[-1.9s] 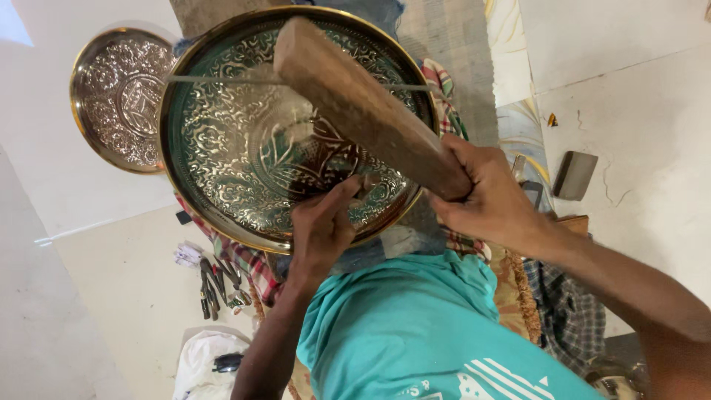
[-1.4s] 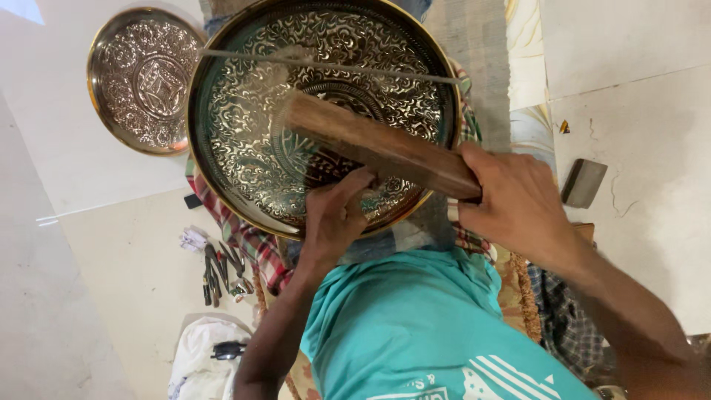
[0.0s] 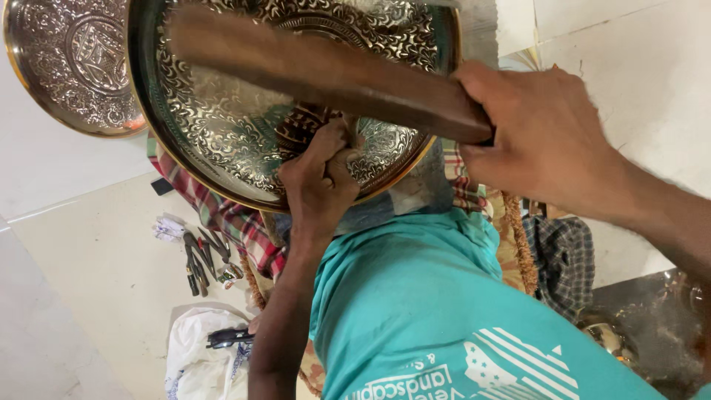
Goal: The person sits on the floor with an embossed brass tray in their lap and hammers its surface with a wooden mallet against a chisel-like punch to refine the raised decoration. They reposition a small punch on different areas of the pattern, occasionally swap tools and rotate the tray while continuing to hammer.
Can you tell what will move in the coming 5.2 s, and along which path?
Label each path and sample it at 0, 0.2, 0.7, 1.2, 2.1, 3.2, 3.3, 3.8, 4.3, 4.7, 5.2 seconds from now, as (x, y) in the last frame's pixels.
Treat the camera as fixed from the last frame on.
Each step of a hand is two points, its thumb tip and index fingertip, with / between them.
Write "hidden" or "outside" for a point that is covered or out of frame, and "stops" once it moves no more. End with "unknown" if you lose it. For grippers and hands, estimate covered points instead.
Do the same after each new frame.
wooden mallet bar: (333, 80) (332, 93) (305, 82) (295, 77) (314, 103) (299, 68) (312, 106) (294, 92) (371, 96) (412, 101) (436, 75)
small steel chisel punch: (351, 140) (353, 144) (351, 146) (349, 148) (347, 153) (344, 144) (336, 157) (340, 147) (345, 136) (349, 130) (354, 123)
left hand: (337, 149)/(348, 122) (335, 151)/(346, 126) (332, 146)/(347, 139) (324, 154)/(335, 145) (326, 158)/(344, 146) (321, 149)/(335, 139) (319, 152)/(333, 141) (322, 142)/(315, 137) (324, 142)/(341, 129) (327, 143)/(341, 121) (327, 157)/(337, 117)
right hand: (464, 142)/(474, 101) (463, 142)/(456, 94) (446, 155)/(432, 111) (456, 158)/(450, 115) (459, 162)/(452, 106) (455, 155)/(440, 116) (469, 163)/(457, 120) (433, 168)/(436, 133) (456, 155)/(454, 119) (511, 130)/(509, 94) (504, 128)/(526, 106)

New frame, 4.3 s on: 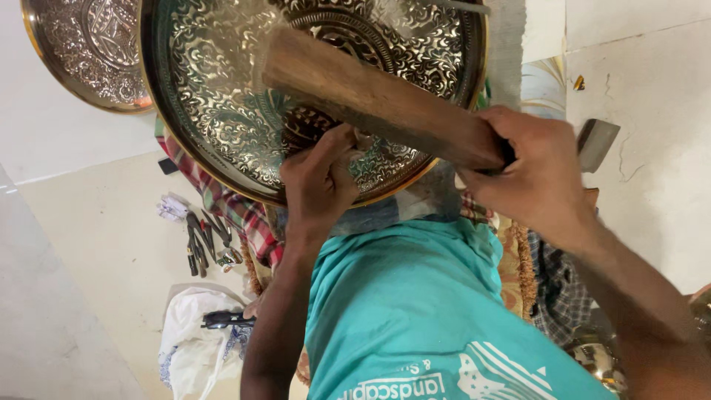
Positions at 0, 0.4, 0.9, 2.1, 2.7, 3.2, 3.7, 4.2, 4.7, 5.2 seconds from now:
wooden mallet bar: (389, 102) (429, 111) (456, 86) (389, 80) (346, 73) (317, 108) (315, 115) (293, 112) (301, 123) (286, 101)
small steel chisel punch: (359, 140) (364, 134) (371, 127) (330, 132) (345, 139) (339, 155) (339, 158) (341, 157) (344, 152) (348, 147)
left hand: (338, 144)/(356, 133) (340, 145)/(357, 125) (339, 157)/(353, 120) (339, 153)/(329, 141) (330, 145)/(337, 141) (328, 147)/(330, 148) (321, 152)/(329, 143) (323, 152)/(329, 145) (325, 154)/(331, 132) (332, 158)/(336, 127)
right hand: (468, 169)/(469, 132) (525, 149)/(527, 114) (518, 146)/(543, 127) (433, 160)/(448, 134) (480, 139)/(496, 104) (452, 151)/(451, 113) (443, 149)/(445, 112) (430, 150)/(431, 110) (425, 142)/(425, 105) (427, 143)/(434, 104)

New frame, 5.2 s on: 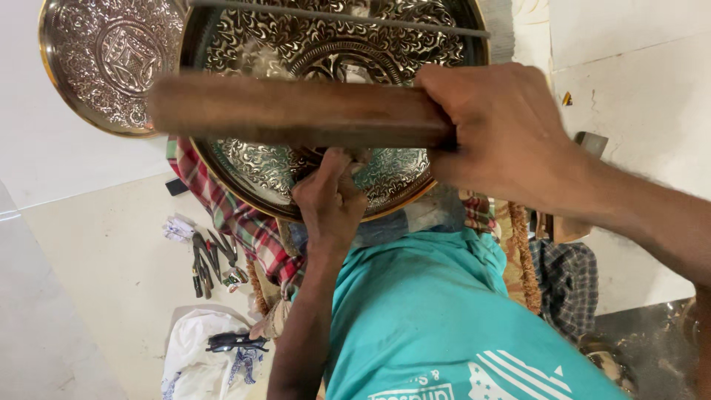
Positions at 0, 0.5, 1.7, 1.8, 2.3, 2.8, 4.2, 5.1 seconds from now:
wooden mallet bar: (306, 113) (549, 170) (517, 139) (519, 135) (514, 136) (553, 142) (520, 143) (538, 207)
small steel chisel punch: (357, 160) (204, 210) (225, 235) (225, 235) (225, 235) (225, 235) hidden hidden
punch with black band: hidden hidden hidden (182, 267) (187, 280) (172, 292) (391, 144) (404, 179)
left hand: (341, 171)/(348, 140) (218, 210)/(199, 204) (208, 246)/(190, 243) (188, 276)/(164, 271) (195, 273)/(176, 273) (159, 284)/(153, 283) (355, 157)/(405, 125) (374, 177)/(411, 173)
right hand: (441, 154)/(448, 117) (469, 170)/(513, 155) (467, 122)/(476, 117) (466, 122)/(477, 116) (461, 120)/(479, 111) (458, 161)/(478, 148) (478, 182)/(488, 173) (480, 176)/(483, 177)

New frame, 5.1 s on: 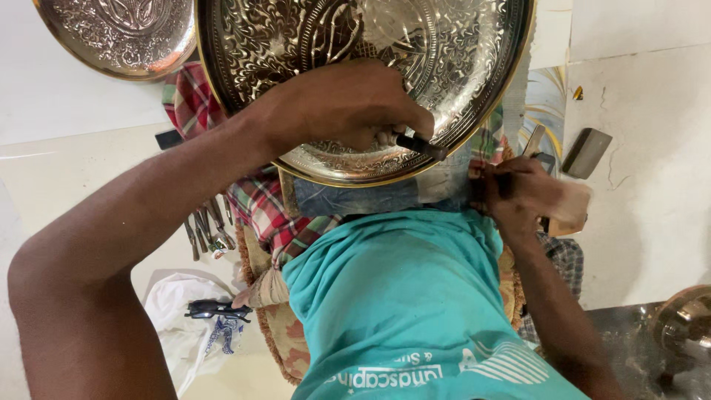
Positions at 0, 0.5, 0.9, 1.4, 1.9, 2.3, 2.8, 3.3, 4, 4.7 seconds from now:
wooden mallet bar: (544, 194) (486, 166) (482, 164) (526, 197) (485, 173) (512, 187) (488, 153) (508, 195) (529, 199) (498, 195)
left hand: (386, 140)/(427, 138) (388, 130)/(421, 136) (386, 134)/(430, 137) (390, 125)/(432, 138) (384, 129)/(431, 142) (387, 133)/(431, 137) (389, 137)/(430, 135) (399, 138)/(429, 145) (394, 134)/(427, 145) (389, 131)/(412, 138)
right hand: (488, 158)/(491, 160) (484, 170)/(496, 157) (482, 168)/(495, 150) (472, 153)/(485, 148) (480, 159)/(501, 150) (482, 169)/(494, 152) (478, 166)/(492, 156) (473, 164)/(485, 159) (478, 156)/(485, 152) (471, 161)/(494, 152)

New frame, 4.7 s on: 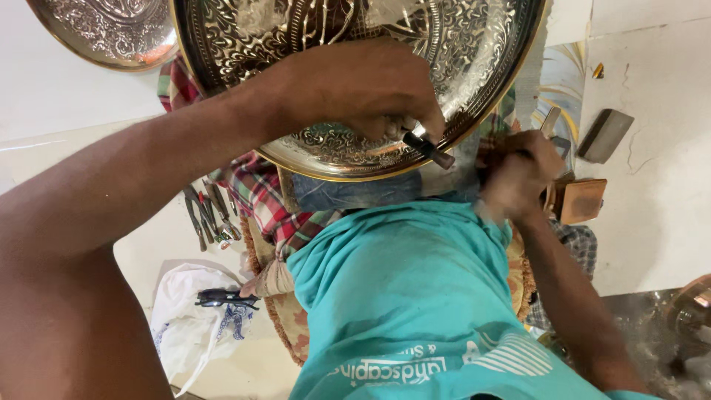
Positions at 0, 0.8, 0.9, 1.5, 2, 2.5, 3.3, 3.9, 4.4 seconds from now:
wooden mallet bar: (507, 187) (574, 199) (495, 161) (540, 201) (623, 104) (591, 62) (547, 147) (512, 178) (512, 178)
punch with black band: (424, 147) (431, 145) (428, 144) (424, 148) (321, 77) (207, 132) (180, 132) (230, 157) (239, 130)
flat metal scraper blade: (549, 123) (549, 123) (549, 123) (549, 123) (549, 123) (549, 123) (549, 123) (622, 61) outside
left hand: (389, 121)/(414, 128) (403, 124)/(431, 128) (402, 123)/(426, 131) (397, 121)/(425, 134) (342, 100)/(330, 66) (241, 135)/(198, 115) (190, 144)/(196, 137) (242, 148)/(244, 145) (264, 128)/(261, 110)
right hand: (480, 148)/(504, 138) (495, 146)/(500, 143) (486, 147)/(501, 142) (478, 153)/(498, 136) (511, 135)/(531, 113) (509, 119)/(525, 89) (540, 143)/(536, 149) (644, 44)/(640, 43) outside

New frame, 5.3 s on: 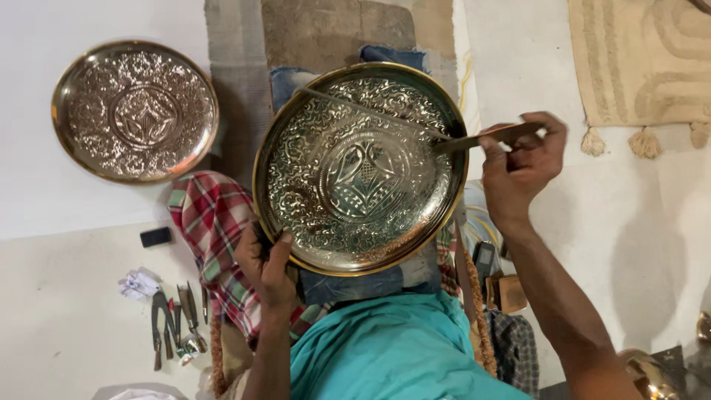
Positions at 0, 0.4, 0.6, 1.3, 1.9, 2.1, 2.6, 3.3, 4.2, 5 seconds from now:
punch with black band: (262, 238) (260, 237) (263, 235) (265, 240) (267, 236) (269, 239) (269, 234) (269, 225) stops
flat metal scraper blade: (489, 138) (434, 202) (469, 178) (438, 172) (388, 210) (379, 213) (367, 218) (357, 180) (330, 202) (316, 199)
left hand: (286, 235)/(283, 227) (285, 237)/(281, 222) (285, 236)/(283, 222) (289, 236)/(286, 220) (290, 234)/(287, 214) (292, 232)/(289, 217) (288, 234)/(287, 206) (274, 230)/(279, 204) (270, 231)/(265, 208) (272, 230)/(274, 204)
right hand: (463, 151)/(490, 129) (452, 182)/(455, 159) (470, 178)/(494, 156) (424, 186)/(431, 162) (394, 200)/(406, 169) (391, 199)/(400, 166) (375, 204)/(379, 174) (358, 182)/(366, 148) (340, 184)/(340, 145) (328, 167)/(329, 133)

